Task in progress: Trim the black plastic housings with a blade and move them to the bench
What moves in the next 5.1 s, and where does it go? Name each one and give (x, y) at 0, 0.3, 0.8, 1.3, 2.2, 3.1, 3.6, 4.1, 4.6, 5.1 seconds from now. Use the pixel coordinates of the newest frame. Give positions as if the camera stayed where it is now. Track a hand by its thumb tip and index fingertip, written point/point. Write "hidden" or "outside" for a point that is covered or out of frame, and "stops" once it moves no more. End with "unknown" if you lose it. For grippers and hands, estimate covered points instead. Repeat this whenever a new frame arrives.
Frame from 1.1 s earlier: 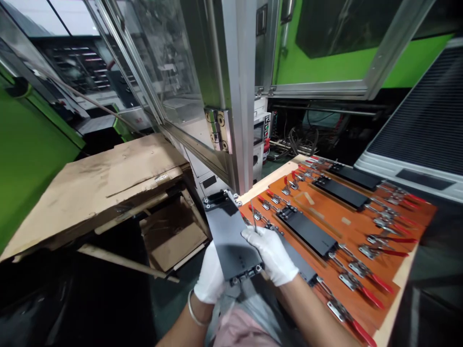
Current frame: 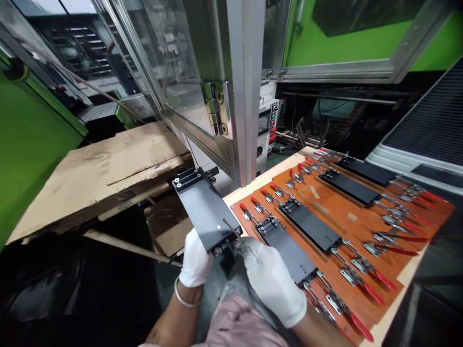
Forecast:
black plastic housing: (206, 210) (206, 205) (203, 205) (203, 205) (201, 207) (210, 208) (214, 207) (226, 216) (206, 224) (180, 232)
thin metal trimming blade: (233, 241) (234, 240) (244, 237) (237, 237) (249, 241) (252, 241) (235, 249) (254, 236) (228, 243) (199, 256)
left hand: (214, 229)/(223, 230) (215, 225)/(223, 228) (213, 224)/(220, 226) (214, 227)/(221, 229) (215, 226)/(222, 230) (220, 228)/(227, 231) (222, 225)/(228, 228) (229, 238)/(227, 246) (208, 248)/(208, 253) (181, 252)/(180, 264)
right hand: (249, 246)/(237, 250) (246, 255)/(239, 244) (252, 238)/(240, 238) (248, 242)/(238, 245) (252, 244)/(241, 252) (257, 244)/(245, 239) (250, 256)/(238, 254) (279, 249)/(261, 251) (253, 244)/(240, 249) (218, 245)/(208, 252)

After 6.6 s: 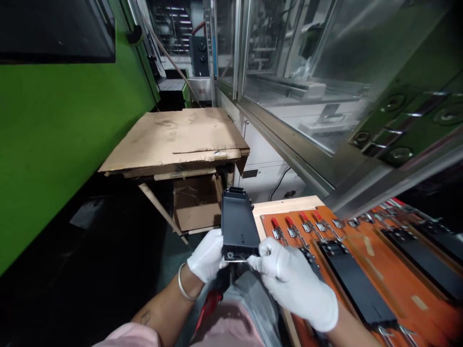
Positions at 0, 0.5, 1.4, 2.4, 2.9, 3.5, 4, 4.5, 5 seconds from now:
black plastic housing: (239, 224) (244, 221) (228, 203) (216, 197) (216, 194) (225, 196) (223, 197) (239, 225) (246, 251)
thin metal trimming blade: (240, 260) (244, 248) (248, 263) (272, 248) (273, 246) (265, 260) (256, 265) (284, 267) (297, 341)
left hand: (238, 238)/(233, 249) (249, 246)/(245, 257) (243, 225)/(243, 219) (234, 229)/(232, 222) (233, 234)/(235, 223) (243, 220)/(245, 217) (238, 217)/(240, 216) unknown
right hand: (258, 256)/(258, 265) (263, 255)/(258, 263) (261, 271)/(249, 273) (285, 262)/(277, 269) (284, 260)/(279, 269) (277, 276)/(262, 271) (267, 280)/(256, 280) (267, 274)/(271, 248) (259, 291)/(276, 273)

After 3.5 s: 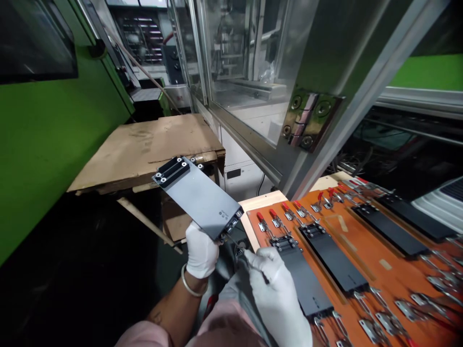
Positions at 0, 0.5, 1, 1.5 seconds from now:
black plastic housing: (199, 199) (198, 199) (215, 223) (224, 246)
thin metal trimming blade: (242, 252) (234, 258) (257, 254) (269, 317)
right hand: (254, 264)/(241, 262) (245, 269)/(236, 272) (242, 263)/(246, 240) (236, 280)/(250, 261)

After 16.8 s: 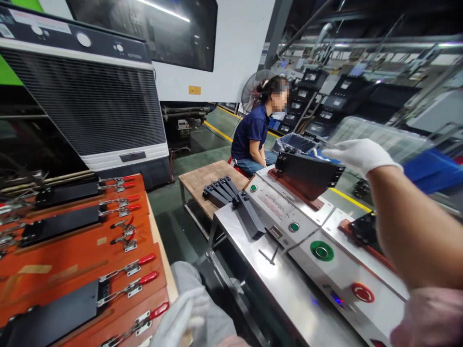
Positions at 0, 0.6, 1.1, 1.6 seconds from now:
thin metal trimming blade: hidden (343, 157) (329, 175) (316, 193)

